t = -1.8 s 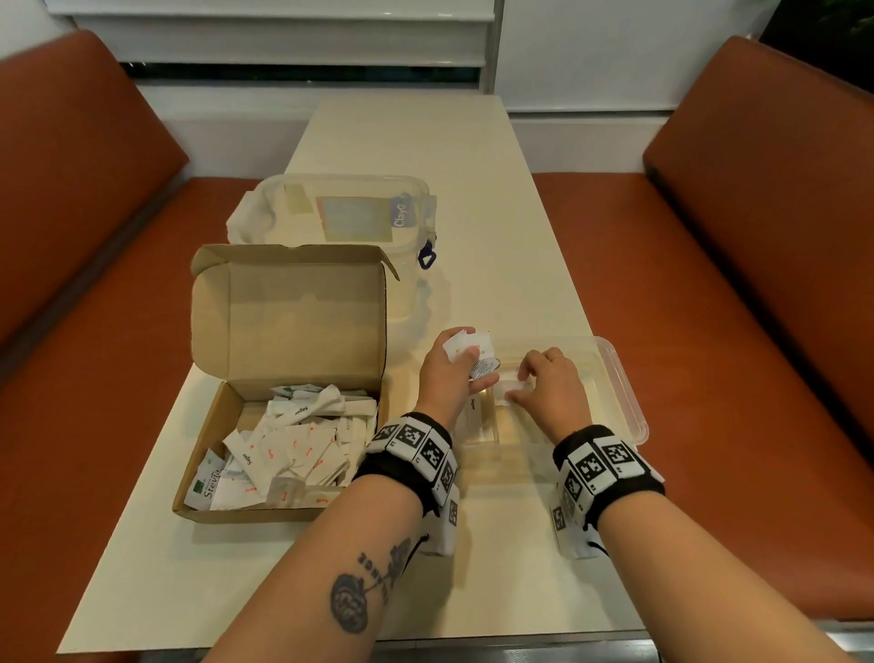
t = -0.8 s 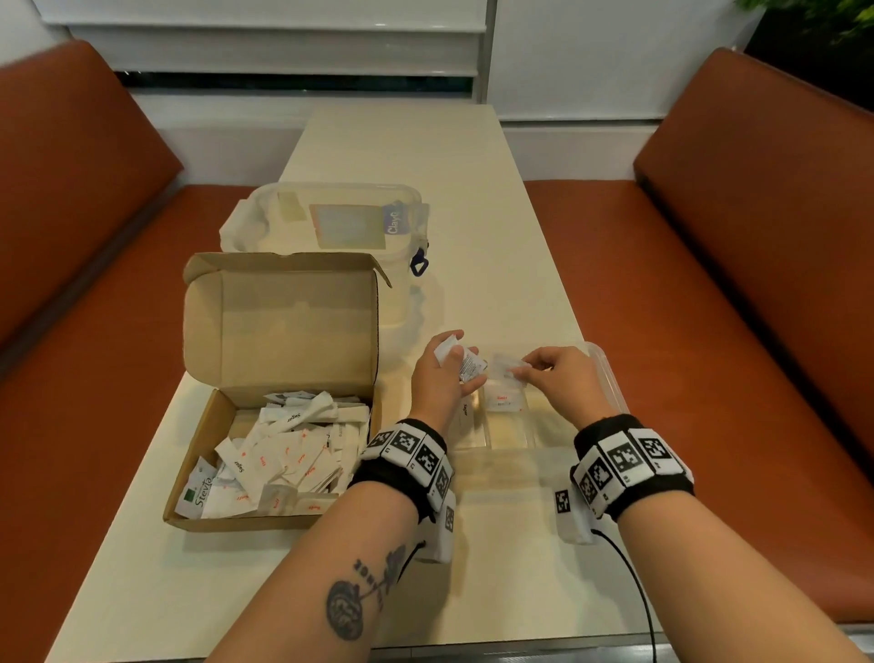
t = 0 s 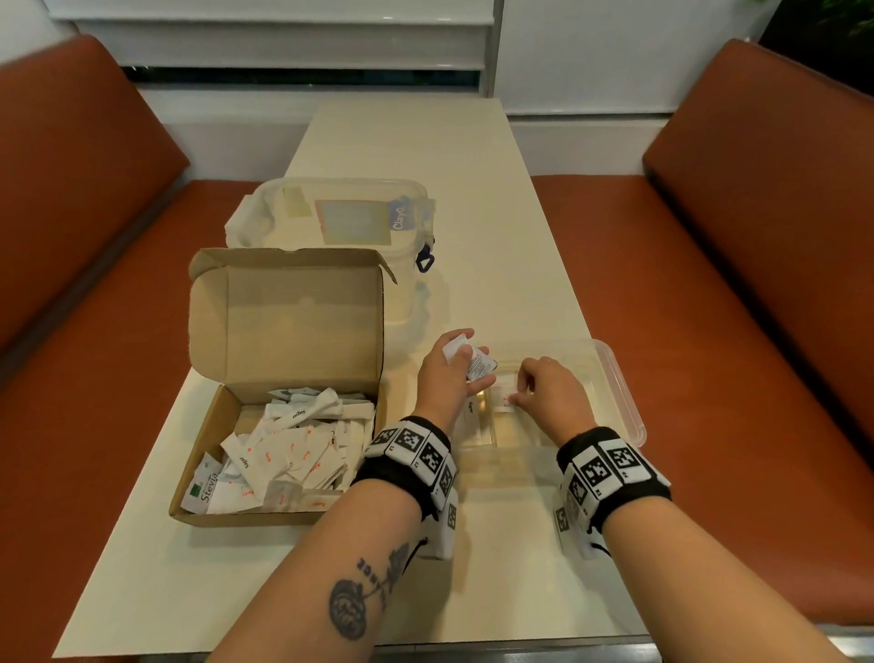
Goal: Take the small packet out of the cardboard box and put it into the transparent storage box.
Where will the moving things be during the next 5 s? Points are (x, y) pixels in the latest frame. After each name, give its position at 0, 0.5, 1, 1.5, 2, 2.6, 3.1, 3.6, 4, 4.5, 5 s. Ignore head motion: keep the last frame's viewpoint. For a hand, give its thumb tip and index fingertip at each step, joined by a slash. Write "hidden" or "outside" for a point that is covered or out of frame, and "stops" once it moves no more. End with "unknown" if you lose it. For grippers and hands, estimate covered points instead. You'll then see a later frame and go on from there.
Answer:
small bunch of white packets: (471, 358) (482, 361) (472, 354) (477, 356) (466, 354) (469, 356) (475, 360) (492, 364) hidden hidden hidden
white packet with red print: hidden hidden (503, 352) (508, 368) (504, 396) stops
white and green Stevia packet: hidden hidden hidden hidden hidden hidden hidden (500, 369) (566, 361) (540, 360) (596, 373)
left hand: (465, 350)/(476, 333) (501, 369)/(494, 339) (501, 361)/(478, 337) (494, 361)/(496, 353) (466, 349)/(469, 338) (470, 352)/(475, 342) (473, 351)/(480, 343) (485, 344)/(497, 349) (473, 338)/(469, 338) (515, 351)/(518, 346) (458, 372)/(448, 330)
right hand: (510, 394)/(521, 390) (486, 351)/(479, 339) (513, 343)/(512, 342) (508, 354)/(498, 339) (510, 391)/(516, 389) (510, 400)/(521, 391) (506, 394)/(520, 389) (505, 364)/(506, 358) (579, 365)/(576, 365) (556, 351)/(562, 326) (603, 348)/(591, 347)

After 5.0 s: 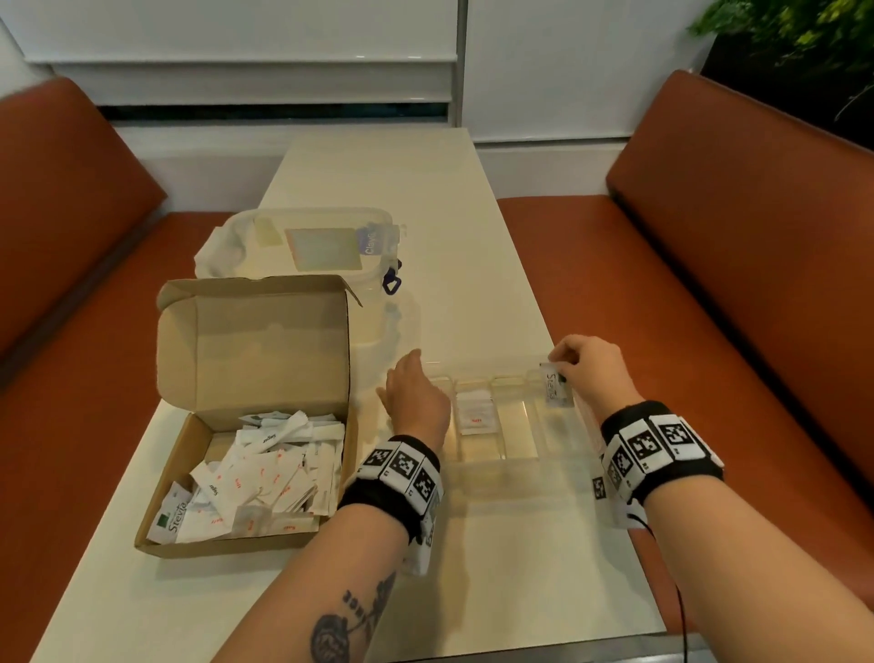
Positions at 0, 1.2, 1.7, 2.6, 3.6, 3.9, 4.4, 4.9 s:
white and green Stevia packet: (557, 384) (543, 398) (547, 401) (553, 407) stops
large bunch of white packets: hidden hidden hidden (259, 459) (255, 414) (249, 412) (264, 424) (253, 395)
left hand: (425, 389)/(415, 349) (405, 406)/(399, 361) (424, 365)/(401, 341) (220, 465)/(228, 460) (225, 378)/(245, 394) (256, 404)/(255, 392) (277, 433)/(274, 404) (263, 395)/(253, 380)
right hand: (562, 360)/(551, 359) (544, 394)/(529, 390) (503, 350)/(504, 354) (262, 473)/(271, 479) (253, 408)/(262, 407) (256, 400)/(259, 392) (260, 389)/(260, 381) (308, 367)/(295, 363)

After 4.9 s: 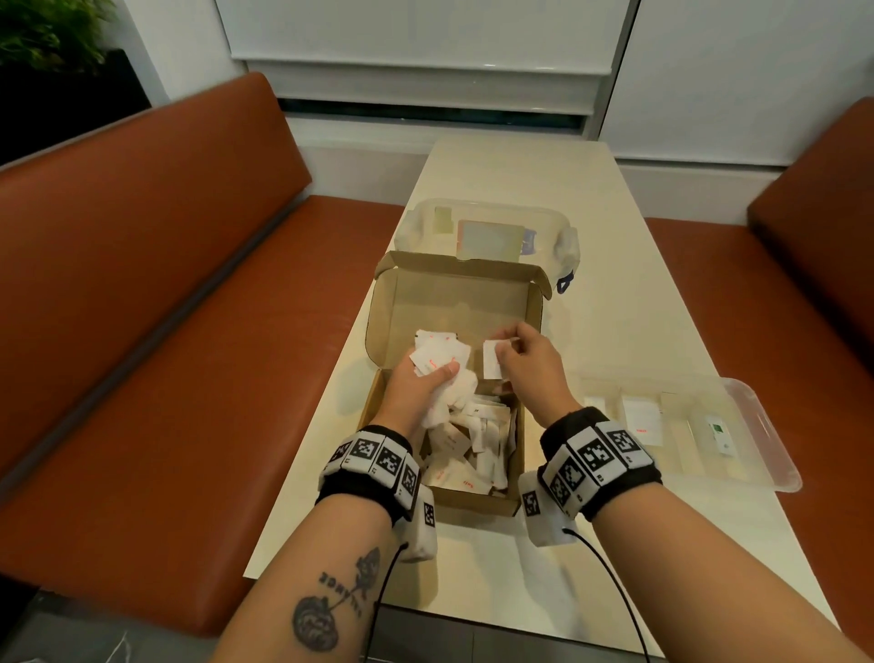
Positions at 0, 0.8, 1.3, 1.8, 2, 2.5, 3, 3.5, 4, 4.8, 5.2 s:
large bunch of white packets: (442, 364) (448, 349) (500, 344) (592, 352) (598, 363) (604, 369) stops
white packet with red print: hidden hidden (551, 378) (663, 392) (656, 422) (642, 427) (642, 422) (647, 422) (647, 422) hidden hidden
white packet with red print: hidden hidden hidden hidden hidden hidden hidden hidden (649, 374) (648, 418) (651, 428)
left hand: (455, 365)/(441, 350) (458, 344)/(448, 335) (513, 336)/(504, 330) (608, 349)/(597, 340) (613, 361)/(598, 348) (618, 367)/(604, 352) (620, 369)/(603, 354) (624, 372)/(607, 359) (629, 379)/(611, 361) (618, 373)/(598, 357) (619, 373)/(602, 356)
right hand: (503, 346)/(492, 341) (467, 384)/(464, 380) (550, 392)/(555, 377) (664, 391)/(660, 390) (657, 417)/(655, 418) (643, 424)/(638, 422) (643, 431)/(645, 424) (647, 392)/(648, 398) (659, 361)/(660, 366) (647, 411)/(645, 406) (643, 427)/(644, 421)

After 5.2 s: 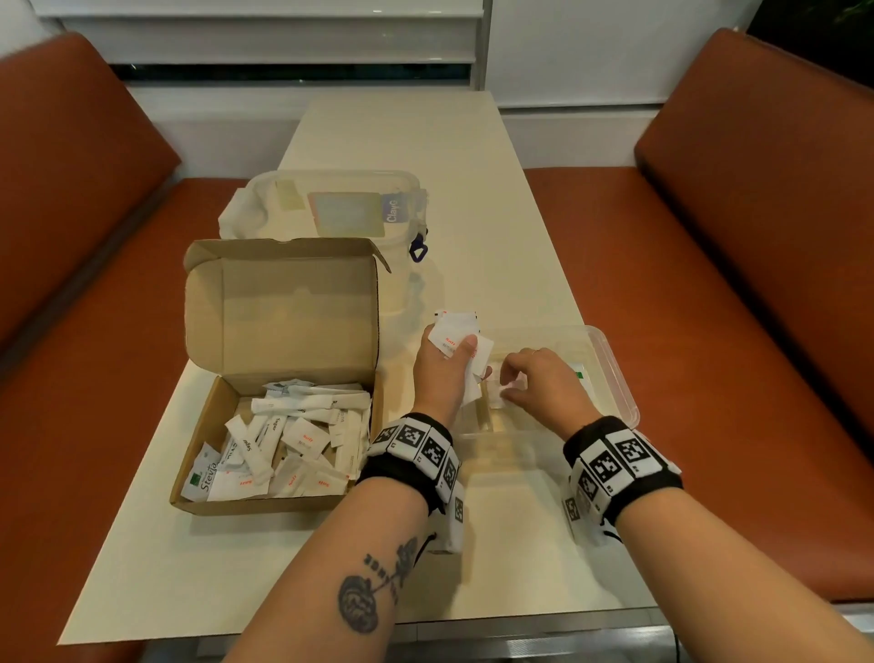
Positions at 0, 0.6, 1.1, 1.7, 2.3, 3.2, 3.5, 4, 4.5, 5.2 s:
large bunch of white packets: (460, 342) (463, 344) (459, 335) (461, 337) (459, 339) (465, 341) (455, 340) (448, 331) (459, 324) (462, 328)
white packet with red print: hidden hidden (463, 332) (469, 331) (503, 383) stops
white packet with red print: hidden hidden hidden hidden hidden hidden hidden (477, 364) (478, 338) (473, 336)
left hand: (471, 339)/(457, 323) (477, 343)/(465, 324) (481, 351)/(466, 326) (492, 353)/(475, 333) (475, 340)/(448, 326) (480, 342)/(456, 328) (470, 337)/(445, 327) (458, 328)/(441, 319) (458, 325)/(437, 305) (457, 324)/(459, 310)
right hand: (504, 389)/(504, 383) (507, 380)/(506, 378) (458, 349)/(468, 331) (476, 340)/(476, 328) (510, 381)/(507, 382) (516, 386)/(516, 381) (497, 354)/(503, 366) (488, 367)/(495, 353) (489, 343)/(491, 343) (486, 338)/(490, 339)

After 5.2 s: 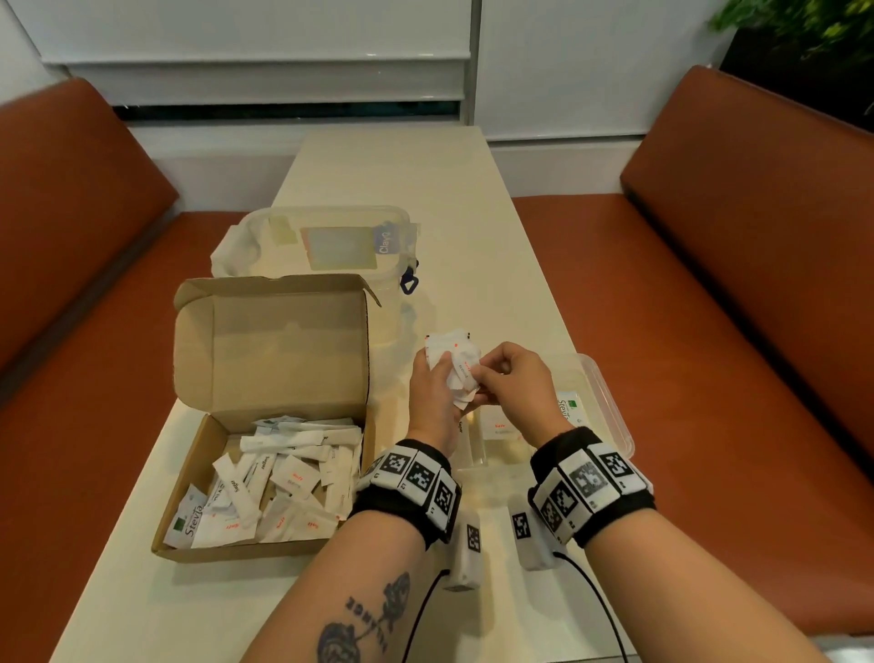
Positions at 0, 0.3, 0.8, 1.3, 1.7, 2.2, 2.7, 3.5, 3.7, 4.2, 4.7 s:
white packet with red print: (464, 369) (476, 372) (490, 372) (494, 412) (489, 413) (491, 418) (492, 426) (492, 426) (492, 426) hidden hidden
white packet with red print: hidden hidden hidden hidden hidden hidden (466, 390) (468, 387) (469, 385) (492, 414) (490, 423)
left hand: (448, 356)/(450, 342) (447, 358)/(442, 347) (454, 360)/(436, 344) (452, 361)/(432, 342) (448, 359)/(431, 342) (455, 364)/(438, 345) (441, 358)/(457, 357) (446, 357)/(458, 354) (451, 360)/(458, 354) (440, 368)/(425, 344) (445, 369)/(431, 343)
right hand: (477, 370)/(480, 372) (488, 362)/(487, 364) (498, 369)/(499, 370) (497, 418)/(500, 417) (494, 417)/(500, 413) (491, 424)/(497, 411) (455, 375)/(471, 371) (457, 381)/(476, 365) (469, 378)/(483, 372) (500, 416)/(502, 416) (499, 422)/(496, 414)

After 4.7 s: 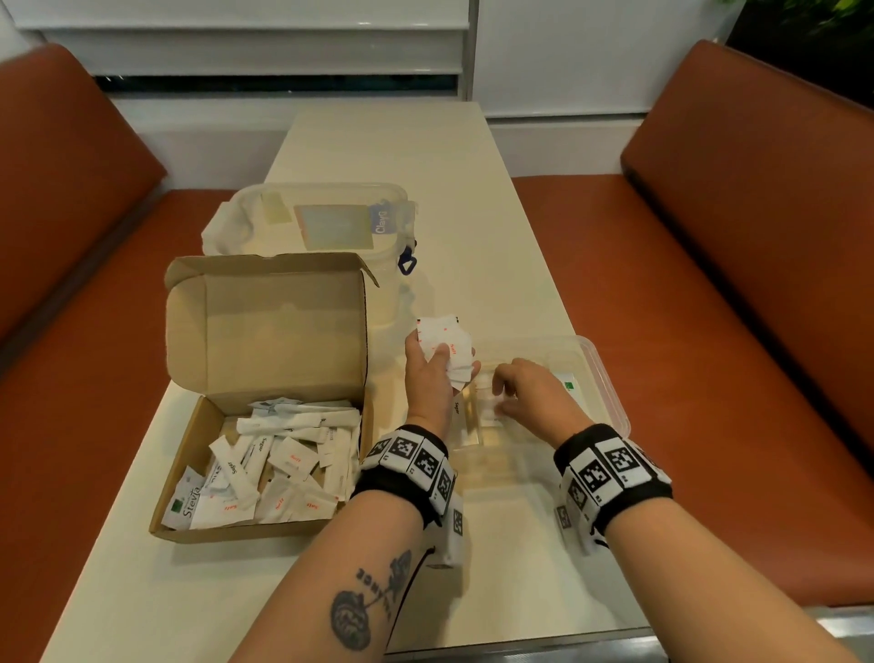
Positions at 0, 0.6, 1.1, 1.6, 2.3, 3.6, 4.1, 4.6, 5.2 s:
white packet with red print: hidden hidden (470, 356) (472, 357) (490, 393) (485, 394) (494, 407) (494, 407) hidden
white packet with red print: hidden hidden hidden hidden hidden hidden (470, 365) (496, 390) (496, 402)
right hand: (498, 404)/(495, 395) (507, 402)/(498, 399) (459, 355)/(481, 344) (478, 355)/(486, 356) (498, 403)/(498, 403) (489, 393)/(499, 397) (460, 370)/(476, 362) (498, 381)/(509, 384) (496, 416)/(507, 401)

